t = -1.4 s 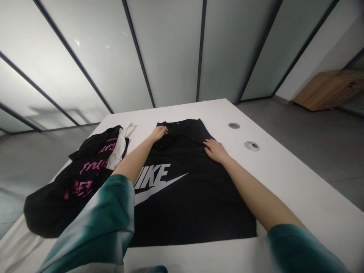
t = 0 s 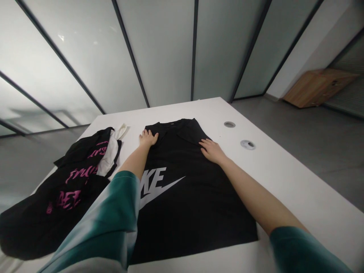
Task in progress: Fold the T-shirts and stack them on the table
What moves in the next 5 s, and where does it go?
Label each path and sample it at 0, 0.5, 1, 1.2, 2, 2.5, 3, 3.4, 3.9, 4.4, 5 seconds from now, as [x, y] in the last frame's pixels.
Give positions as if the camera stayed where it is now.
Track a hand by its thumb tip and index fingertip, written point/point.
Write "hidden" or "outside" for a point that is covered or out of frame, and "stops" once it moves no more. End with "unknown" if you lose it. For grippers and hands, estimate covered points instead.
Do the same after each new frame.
black Nike T-shirt: [182, 177] [181, 178] [182, 174] [181, 170] [179, 165] [178, 150] [177, 151] [177, 151] [176, 153] [175, 137] [175, 140]
left hand: [157, 133]/[148, 130] [164, 145]/[155, 140] unknown
right hand: [201, 149]/[198, 143] [201, 148]/[198, 141] [196, 147]/[198, 139] [194, 142]/[196, 136] [204, 164]/[205, 153] [202, 149]/[203, 140] [223, 154]/[228, 156] [217, 160]/[217, 155] [228, 158]/[222, 156] [214, 150]/[211, 135] [206, 155]/[207, 148]

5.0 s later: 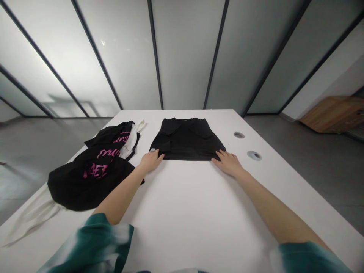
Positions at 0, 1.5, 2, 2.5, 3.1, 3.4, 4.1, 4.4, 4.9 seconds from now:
black Nike T-shirt: [187, 140] [191, 133] [191, 137] [191, 138] [190, 138] [189, 139] [190, 141] stops
left hand: [162, 155]/[159, 152] [159, 120]/[157, 116] [157, 145]/[156, 143] [158, 146]/[155, 145] [155, 145]/[152, 146] [153, 147]/[150, 144] [154, 150]/[155, 145] [154, 149]/[154, 148] [162, 151]/[164, 146]
right hand: [213, 159]/[215, 153] [223, 119]/[225, 114] [226, 149]/[229, 145] [227, 150]/[226, 146] [226, 148]/[227, 145] [227, 149]/[228, 145] [229, 152]/[227, 147] [229, 151]/[227, 148] [223, 151]/[221, 147]

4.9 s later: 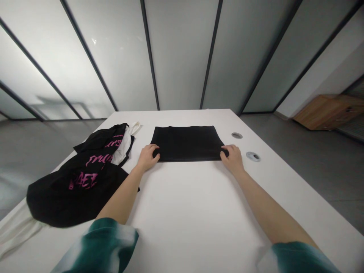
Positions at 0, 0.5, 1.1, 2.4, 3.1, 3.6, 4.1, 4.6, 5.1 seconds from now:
black Nike T-shirt: [187, 144] [174, 140] [182, 153] [192, 165] [192, 165] [190, 153] [188, 128] [187, 147] [187, 147]
left hand: [158, 155]/[160, 148] [157, 155]/[155, 148] [171, 156]/[171, 148] [171, 159]/[169, 147] [169, 150]/[170, 147] [164, 128]/[166, 127] [158, 124]/[161, 122] [165, 151]/[163, 148] [171, 156]/[165, 149]
right hand: [221, 152]/[219, 148] [208, 160]/[205, 159] [208, 156]/[207, 149] [215, 153]/[213, 150] [217, 152]/[213, 151] [221, 136]/[221, 135] [223, 132]/[221, 130] [211, 149]/[211, 149] [214, 152]/[212, 152]

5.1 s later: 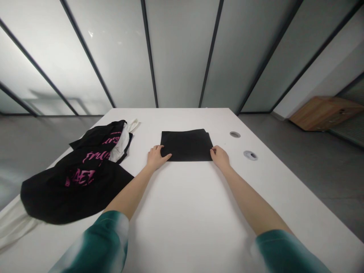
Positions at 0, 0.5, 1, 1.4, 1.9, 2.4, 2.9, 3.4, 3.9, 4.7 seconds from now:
left hand: [170, 154]/[164, 147] [167, 153]/[165, 150] [166, 152]/[164, 149] [159, 151]/[162, 146] [175, 163]/[174, 155] [176, 160]/[176, 157] [179, 171]/[180, 159] [172, 155]/[173, 154] [169, 163]/[174, 158] [169, 141]/[170, 142]
right hand: [212, 150]/[211, 151] [211, 151]/[209, 149] [211, 150]/[214, 149] [210, 152]/[212, 151] [208, 155]/[202, 147] [198, 157]/[199, 152] [197, 156]/[197, 151] [197, 165]/[192, 155] [206, 155]/[200, 150] [201, 139]/[198, 137]

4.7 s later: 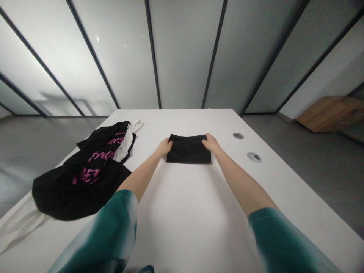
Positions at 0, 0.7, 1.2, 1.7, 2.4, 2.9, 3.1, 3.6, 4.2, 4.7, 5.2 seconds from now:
black Nike T-shirt: [188, 149] [189, 151] [237, 146] [253, 143] [253, 145] stops
black T-shirt with pink lettering: [86, 172] [86, 172] [86, 172] [86, 172] [86, 172] [86, 172] [86, 172] [86, 172] [89, 169] [92, 173] [137, 160]
left hand: [172, 141]/[173, 143] [181, 158]/[177, 147] [176, 160]/[172, 150] [176, 160]/[172, 150] [171, 158]/[169, 151] [171, 158]/[168, 150] [171, 158]/[168, 151] [171, 158]/[168, 151] [139, 142]/[134, 134] [97, 126]/[103, 127] [179, 129]/[181, 132]
right hand: [203, 140]/[201, 138] [193, 164]/[192, 152] [231, 156]/[236, 149] [243, 149]/[250, 146] [205, 157]/[204, 152] [206, 157]/[204, 152] [206, 157]/[204, 152] [206, 157]/[204, 152] [206, 156]/[204, 153] [206, 156]/[204, 153] [200, 160]/[203, 147]

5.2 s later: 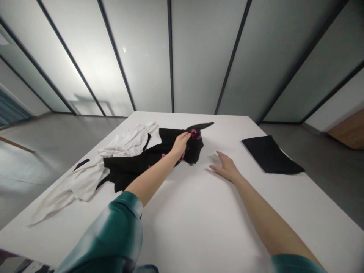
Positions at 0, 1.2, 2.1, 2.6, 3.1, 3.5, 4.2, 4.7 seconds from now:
black T-shirt with pink lettering: [156, 155] hidden [203, 173] [202, 173] [200, 171] [201, 171] [206, 164] [203, 156]
left hand: [192, 132]/[194, 135] [210, 157]/[204, 145] [187, 161]/[189, 155] [190, 156]/[195, 150] [181, 140]/[182, 137] [179, 166]/[178, 161] [158, 131]/[159, 125] [166, 122]/[165, 123]

